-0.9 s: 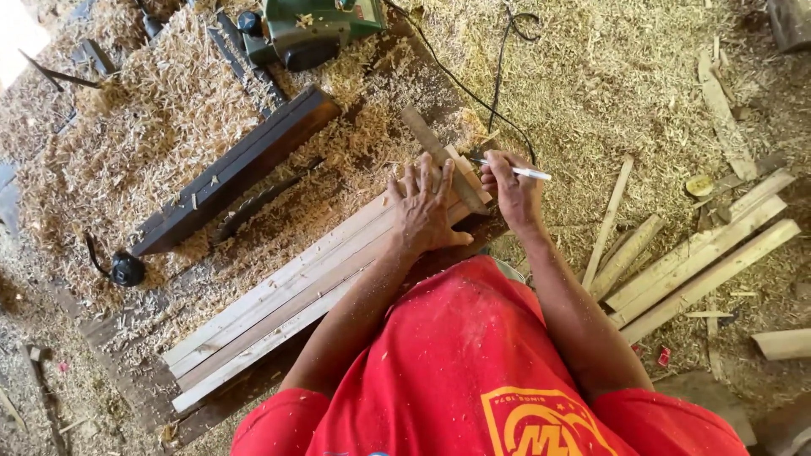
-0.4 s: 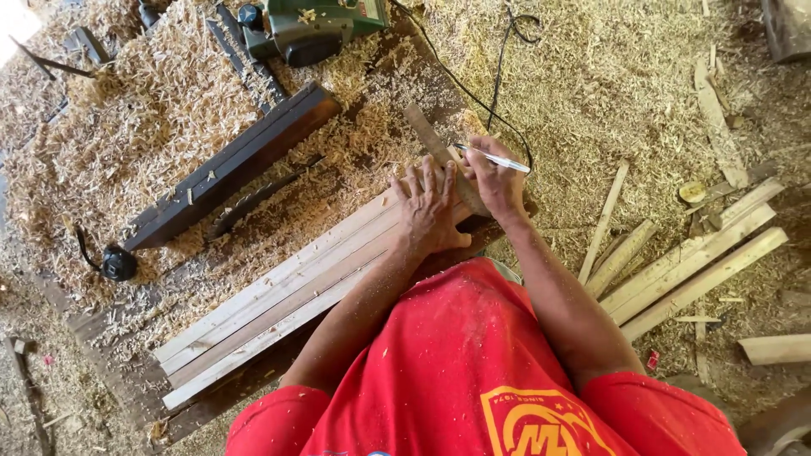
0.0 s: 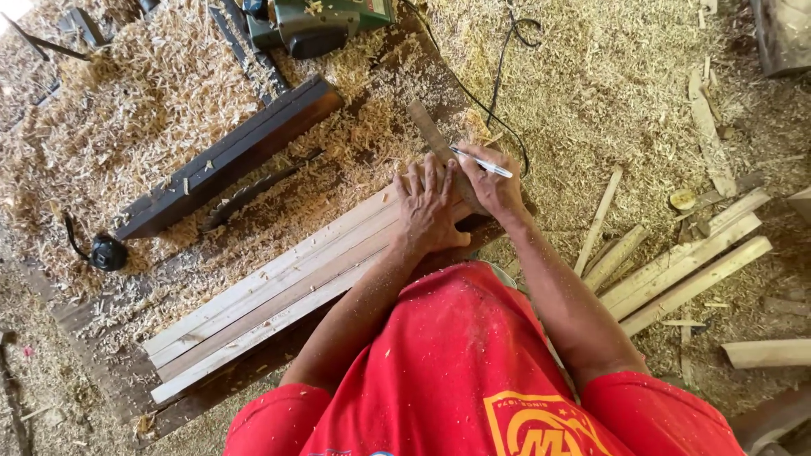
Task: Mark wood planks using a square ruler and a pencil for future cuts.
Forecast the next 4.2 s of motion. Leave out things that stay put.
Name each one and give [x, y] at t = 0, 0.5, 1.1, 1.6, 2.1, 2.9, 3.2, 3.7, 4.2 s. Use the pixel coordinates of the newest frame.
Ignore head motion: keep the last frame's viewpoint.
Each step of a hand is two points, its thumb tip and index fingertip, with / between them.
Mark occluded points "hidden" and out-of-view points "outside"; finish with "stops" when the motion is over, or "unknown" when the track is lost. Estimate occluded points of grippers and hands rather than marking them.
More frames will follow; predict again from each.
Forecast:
white marking pen: [485, 163] [543, 221] [566, 184] [388, 155] [378, 246] [240, 346] [243, 333] [296, 297] hidden
metal square ruler with black handle: [445, 155] [449, 159] [524, 135] [393, 111] [379, 120] stops
black tape measure: [108, 253] [108, 253] [108, 253] [108, 253] [115, 242] [164, 339] [235, 361] [275, 332] [168, 365]
left hand: [466, 238]/[448, 159] [467, 238]/[449, 159] [408, 251]/[361, 201] [242, 318]/[183, 324] [116, 267]/[84, 259] [134, 359]/[139, 323] [233, 382]/[210, 332] [267, 351]/[243, 295] [180, 367]/[186, 357]
right hand: [467, 155]/[463, 148] [520, 223]/[518, 238] [545, 165]/[533, 175] [386, 120]/[371, 136] [365, 237]/[357, 239] [234, 354]/[241, 345] [239, 366]/[240, 350] [280, 336]/[289, 319] [446, 172]/[448, 178]

